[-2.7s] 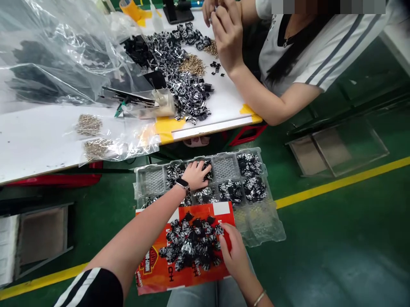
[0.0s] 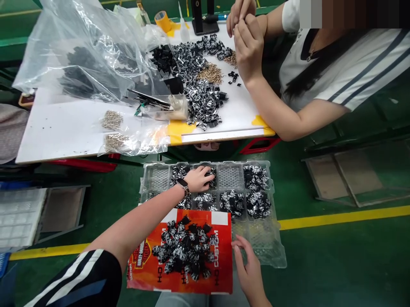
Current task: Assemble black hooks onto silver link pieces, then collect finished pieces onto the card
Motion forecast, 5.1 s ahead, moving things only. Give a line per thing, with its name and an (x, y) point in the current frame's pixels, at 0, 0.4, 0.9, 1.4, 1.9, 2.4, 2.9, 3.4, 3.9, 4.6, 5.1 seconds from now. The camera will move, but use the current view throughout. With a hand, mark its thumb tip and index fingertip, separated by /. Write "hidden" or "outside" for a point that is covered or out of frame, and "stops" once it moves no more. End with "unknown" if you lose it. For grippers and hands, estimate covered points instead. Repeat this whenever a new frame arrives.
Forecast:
orange printed card: (181, 251) (180, 251) (181, 250) (177, 254) (171, 257) (169, 256) (163, 259) (159, 260) (162, 259) (165, 257) (172, 255)
left hand: (209, 184)/(212, 177) (211, 182)/(213, 175) (212, 181)/(214, 174) (205, 182)/(205, 175) (182, 261)/(182, 252) (189, 258)/(191, 244) (177, 259)/(179, 236) (173, 241)/(173, 224) (189, 244)/(188, 224) (193, 239)/(191, 220) (205, 245)/(200, 230)
right hand: (237, 248)/(235, 238) (235, 247)/(233, 236) (231, 249)/(229, 237) (222, 236)/(222, 225) (202, 241)/(203, 230) (201, 204)/(202, 196) (192, 187)/(193, 175) (193, 187)/(194, 174) (194, 188)/(196, 178) stops

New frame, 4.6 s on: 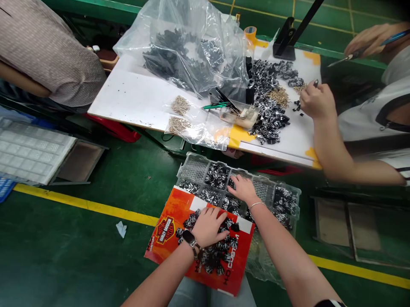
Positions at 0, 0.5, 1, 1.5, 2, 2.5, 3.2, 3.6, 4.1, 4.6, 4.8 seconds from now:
left hand: (229, 232)/(227, 216) (236, 241)/(231, 227) (232, 235)/(228, 223) (199, 221)/(199, 215) (203, 217)/(204, 213) (201, 208)/(202, 205) (200, 206)/(201, 204) (200, 208)/(201, 205) (199, 209)/(200, 207) stops
right hand: (229, 186)/(232, 178) (230, 186)/(233, 178) (230, 185)/(234, 175) (230, 186)/(234, 176) (229, 185)/(232, 178) (230, 183)/(233, 178) (230, 182)/(234, 176) (230, 182)/(233, 177) (231, 181)/(234, 174) (233, 178)/(237, 172) (234, 180)/(239, 174)

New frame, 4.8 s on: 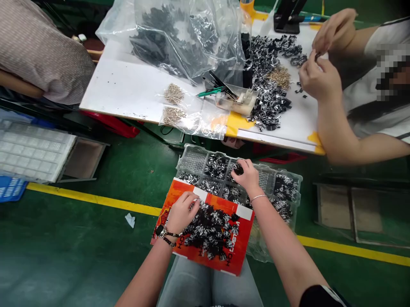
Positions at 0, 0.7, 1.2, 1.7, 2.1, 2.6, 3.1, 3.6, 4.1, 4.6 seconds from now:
handful of black and silver link pieces: (238, 169) (225, 234) (227, 238) hidden hidden hidden hidden hidden hidden hidden
small bunch of black and silver link pieces: hidden (241, 179) (241, 179) (241, 179) (241, 179) (233, 176) (236, 177) (236, 179) (238, 181) (256, 188)
left hand: (199, 201)/(199, 198) (208, 206)/(208, 203) (217, 210)/(217, 207) (218, 211)/(217, 208) (213, 212)/(213, 210) (206, 210)/(207, 209) (208, 208)/(209, 206) (206, 207)/(207, 205) (204, 207)/(205, 205) (195, 200)/(195, 201)
right hand: (233, 169)/(238, 163) (219, 233)/(223, 225) (220, 240)/(222, 232) (235, 204)/(238, 195) (226, 179)/(229, 173) (228, 181)/(231, 175) (229, 186)/(231, 178) (230, 187)/(233, 181) (232, 184)/(232, 179) (247, 180)/(247, 177)

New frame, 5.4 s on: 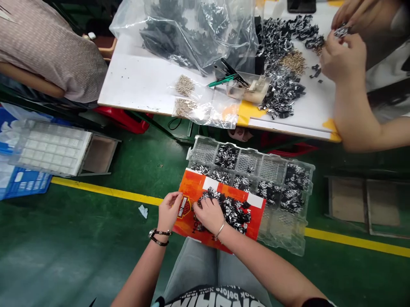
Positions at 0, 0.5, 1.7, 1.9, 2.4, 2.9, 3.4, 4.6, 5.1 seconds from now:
black and silver link piece: (250, 170) (250, 170) (253, 167) (252, 167) (235, 208) hidden hidden hidden hidden
left hand: (182, 194)/(183, 194) (189, 195)/(189, 195) (202, 195)/(202, 195) (201, 193)/(200, 194) (199, 191)/(199, 191) (210, 195)/(210, 185) (217, 199)/(220, 190) unknown
right hand: (195, 211)/(196, 205) (237, 180)/(243, 180) (248, 167)/(251, 164) (247, 167)/(250, 165) (228, 202)/(231, 201) (263, 221)/(264, 219) (259, 234)/(260, 232) unknown

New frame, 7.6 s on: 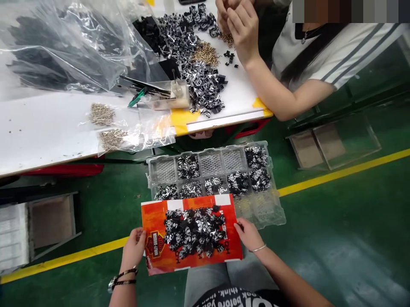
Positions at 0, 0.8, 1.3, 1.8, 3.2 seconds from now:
orange printed card: (192, 232) (185, 233) (181, 233) (173, 241) (180, 235)
handful of black and silver link pieces: (215, 186) (215, 186) (216, 186) (217, 187) (187, 232)
left hand: (146, 229)/(146, 229) (140, 239)/(141, 231) (136, 241)/(137, 232) (129, 252)/(126, 245) (136, 245)/(137, 238)
right hand: (233, 223)/(235, 226) (213, 197)/(206, 194) (215, 198)/(209, 197) (216, 196)/(211, 193) (186, 239)/(177, 237)

